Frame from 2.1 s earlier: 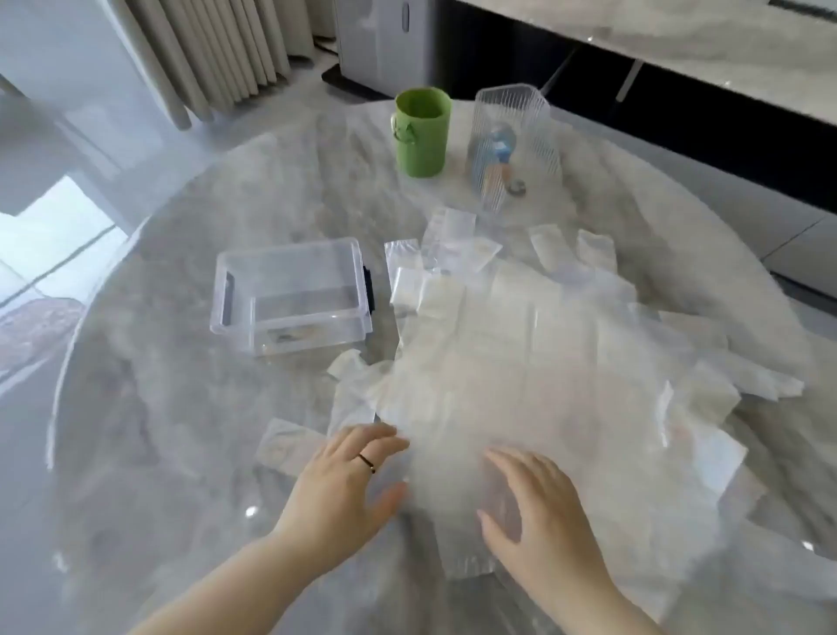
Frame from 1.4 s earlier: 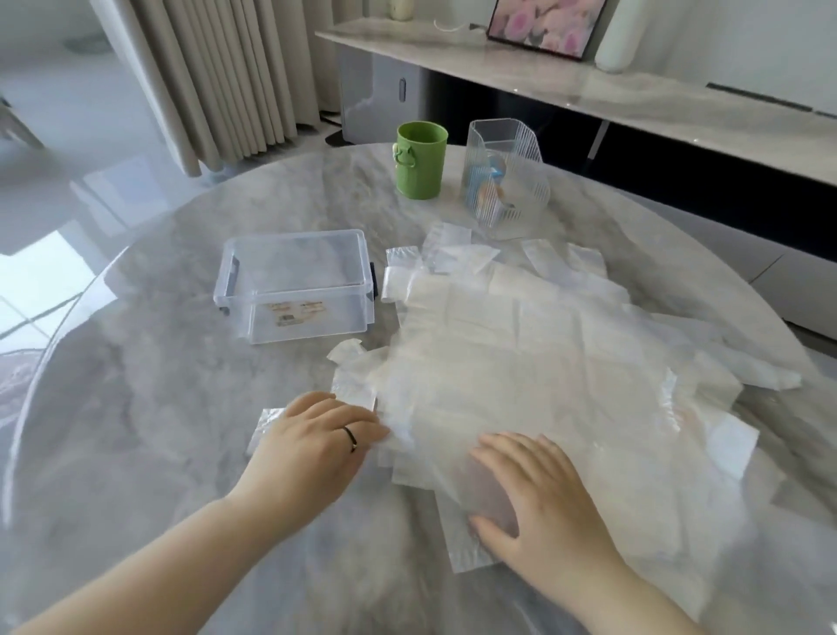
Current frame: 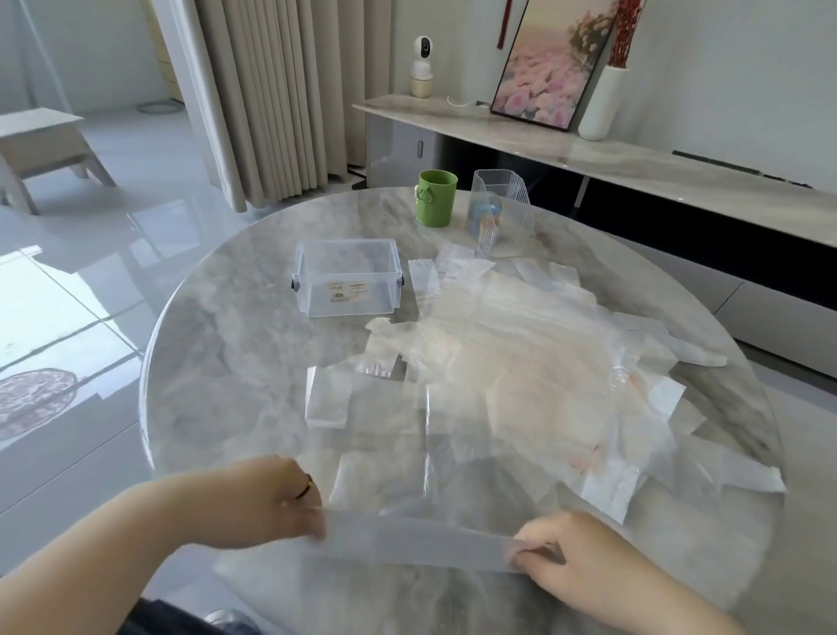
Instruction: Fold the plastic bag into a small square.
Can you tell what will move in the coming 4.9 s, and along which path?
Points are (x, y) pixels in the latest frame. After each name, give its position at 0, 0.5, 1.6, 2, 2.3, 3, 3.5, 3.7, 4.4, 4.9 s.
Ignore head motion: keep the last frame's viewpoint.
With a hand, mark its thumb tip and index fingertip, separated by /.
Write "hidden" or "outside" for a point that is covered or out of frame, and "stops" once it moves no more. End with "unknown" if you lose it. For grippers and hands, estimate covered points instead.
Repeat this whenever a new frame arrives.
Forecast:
translucent white plastic bag with handles: (412, 484) (421, 457) (416, 465) (418, 456) (425, 448) (427, 468) (416, 484) (405, 482) (395, 477) (396, 480)
left hand: (335, 516)/(320, 542) (337, 418)/(333, 445) (329, 430)/(284, 455) (325, 412)/(311, 428) (315, 404)/(301, 424) (328, 404)/(315, 386) (361, 411)/(363, 378) (379, 424)/(353, 408) (247, 386)/(239, 397) (303, 429)/(314, 377)
right hand: (503, 536)/(503, 555) (516, 440)/(529, 467) (520, 437)/(525, 451) (527, 431)/(532, 459) (542, 442)/(554, 443) (539, 490)/(561, 521) (513, 505)/(516, 426) (456, 461)/(454, 448) (455, 482)/(459, 452) (461, 457)/(461, 447)

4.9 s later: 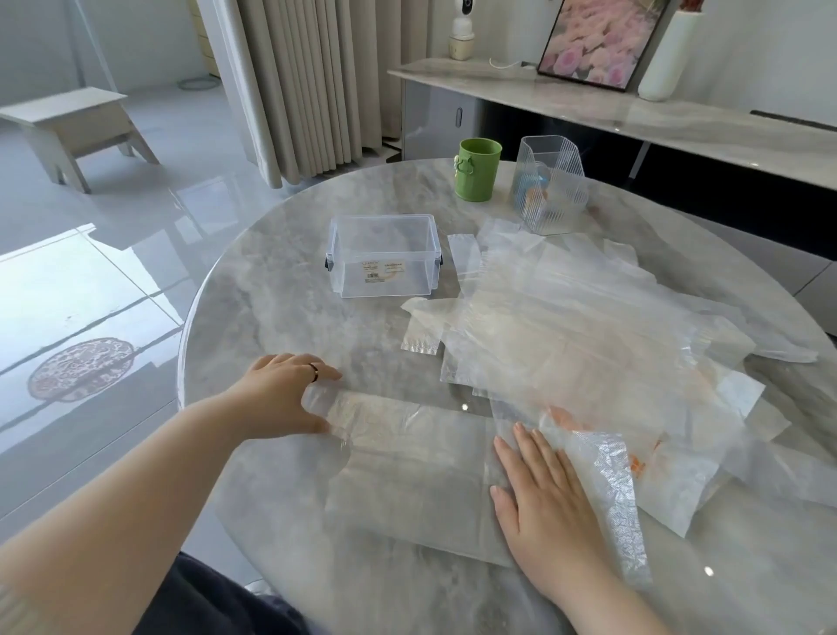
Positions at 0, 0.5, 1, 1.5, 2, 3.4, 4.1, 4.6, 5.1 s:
translucent white plastic bag with handles: (432, 474) (452, 487) (458, 485) (469, 489) (463, 478) (475, 463) (462, 456) (481, 466) (475, 501)
left hand: (336, 415)/(347, 361) (429, 473)/(442, 392) (430, 483)/(444, 402) (424, 427)/(400, 398) (389, 576)/(416, 529) (463, 439)/(454, 456) unknown
right hand: (503, 454)/(502, 441) (476, 482)/(486, 434) (480, 497)/(484, 499) (590, 520)/(598, 496) (567, 617)/(536, 537) (597, 458)/(610, 480) (457, 501)/(470, 458) (580, 502)/(589, 495) (597, 511)/(567, 477)

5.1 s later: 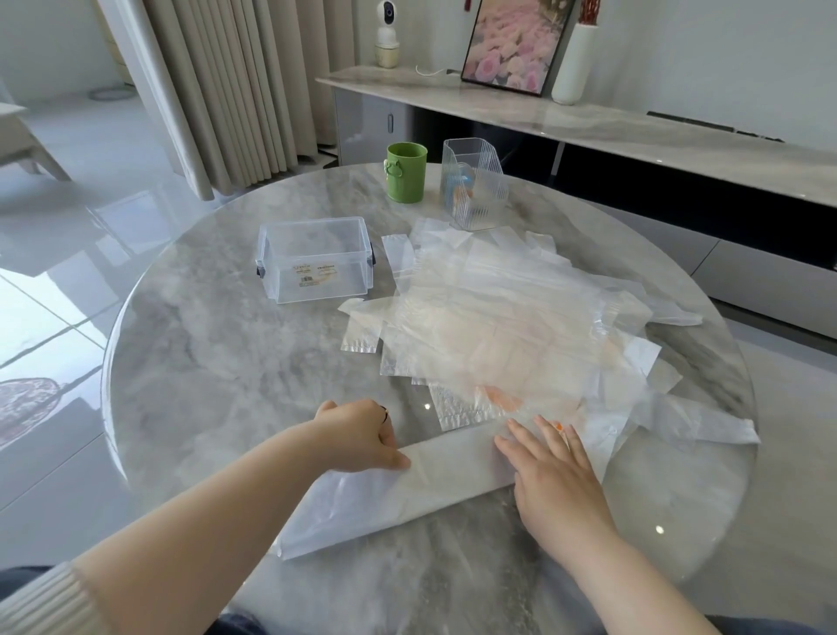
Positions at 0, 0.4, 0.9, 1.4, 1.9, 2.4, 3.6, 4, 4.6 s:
translucent white plastic bag with handles: (418, 482) (412, 484) (280, 438) (316, 458) (321, 466) (321, 444) (306, 424) (304, 428) (315, 423)
left hand: (411, 452)/(390, 446) (401, 463)/(384, 458) (272, 412)/(245, 424) (290, 414)/(278, 397) (288, 562)/(310, 550) (296, 507)/(329, 497) (303, 488)/(256, 516) (320, 548)/(324, 508) (290, 528)/(297, 555)
right hand: (528, 474)/(502, 448) (519, 465)/(490, 422) (352, 512)/(335, 462) (344, 485)/(337, 498) (344, 519)/(339, 526) (342, 518)/(336, 524) (314, 456)/(340, 490) (329, 463)/(347, 493) (384, 475)/(319, 432)

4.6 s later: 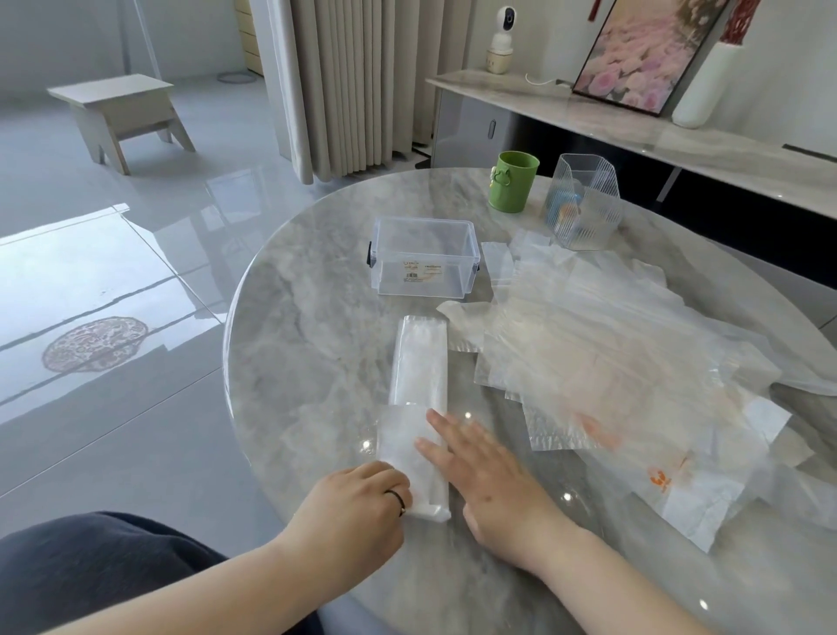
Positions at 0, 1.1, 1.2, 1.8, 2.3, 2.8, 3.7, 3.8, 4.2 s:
translucent white plastic bag with handles: (416, 419) (399, 394) (406, 392) (440, 379) (445, 386) (417, 419) (420, 421) (423, 421) (405, 427)
left hand: (384, 516)/(385, 544) (389, 339)/(389, 326) (398, 338)/(398, 326) (439, 353)/(427, 323) (441, 372)/(439, 332) (422, 415)/(422, 354) (428, 415)/(405, 375) (430, 412)/(412, 372) (435, 363)/(428, 369)
right hand: (477, 486)/(416, 428) (418, 408)/(419, 394) (420, 408)/(423, 395) (449, 396)/(456, 383) (463, 383)/(473, 374) (443, 366)/(440, 359) (434, 377)/(430, 362) (439, 382)/(432, 362) (431, 378)/(431, 356)

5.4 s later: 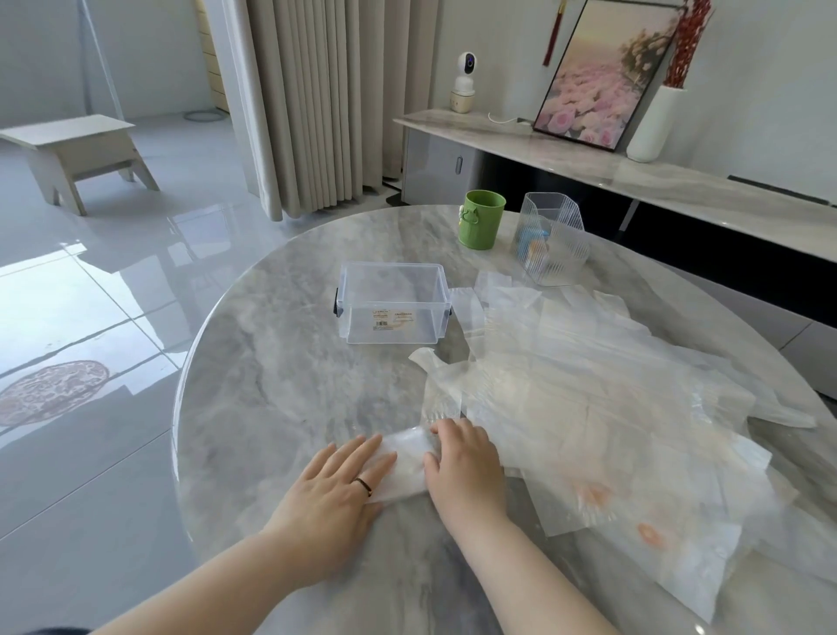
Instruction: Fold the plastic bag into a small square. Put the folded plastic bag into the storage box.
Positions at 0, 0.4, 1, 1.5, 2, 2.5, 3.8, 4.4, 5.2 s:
translucent white plastic bag with handles: (399, 467) (402, 465) (337, 384) (315, 389) stops
thin clear plastic bag: (595, 399) (595, 399) (595, 399) (596, 408) (597, 460) (569, 438) (476, 612) (482, 541) (481, 525)
left hand: (382, 473)/(375, 494) (384, 492)/(361, 509) (330, 395)/(326, 353) (411, 441)/(408, 413) (492, 452)/(474, 417) (485, 505)/(493, 464) (352, 540)/(324, 561) (377, 445)/(362, 457) (389, 414)/(377, 405)
right hand: (422, 460)/(426, 438) (449, 442)/(445, 423) (532, 481)/(527, 458) (646, 459)/(629, 455) (635, 565)/(650, 555) (618, 477)/(592, 455) outside (612, 519)/(658, 546) (607, 470)/(590, 465)

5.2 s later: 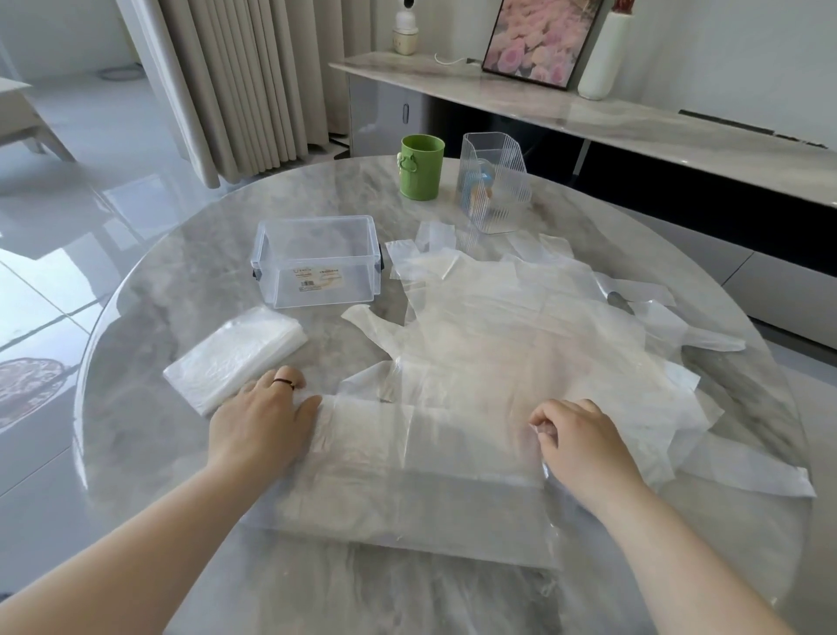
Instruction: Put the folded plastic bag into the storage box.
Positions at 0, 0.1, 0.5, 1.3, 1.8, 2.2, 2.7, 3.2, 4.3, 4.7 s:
thin clear plastic bag: (418, 478) (420, 478) (421, 471) (425, 467) (420, 459) (422, 452) (400, 512) (402, 484) (409, 482) (420, 486)
left hand: (314, 376)/(303, 369) (324, 381)/(315, 356) (377, 487)/(384, 388) (367, 483)/(395, 388) (346, 557)/(354, 521) (321, 537)/(349, 528) (310, 541)/(302, 552) (282, 437)/(285, 443) (384, 481)/(371, 490) (387, 490)/(374, 500)
right hand: (541, 411)/(527, 408) (542, 410)/(528, 407) (546, 409)/(533, 406) (467, 512)/(495, 482) (463, 505)/(462, 510) (475, 524)/(469, 553) (497, 547)/(494, 563) (518, 472)/(524, 481) (418, 522)/(425, 463) (466, 486)/(496, 460)

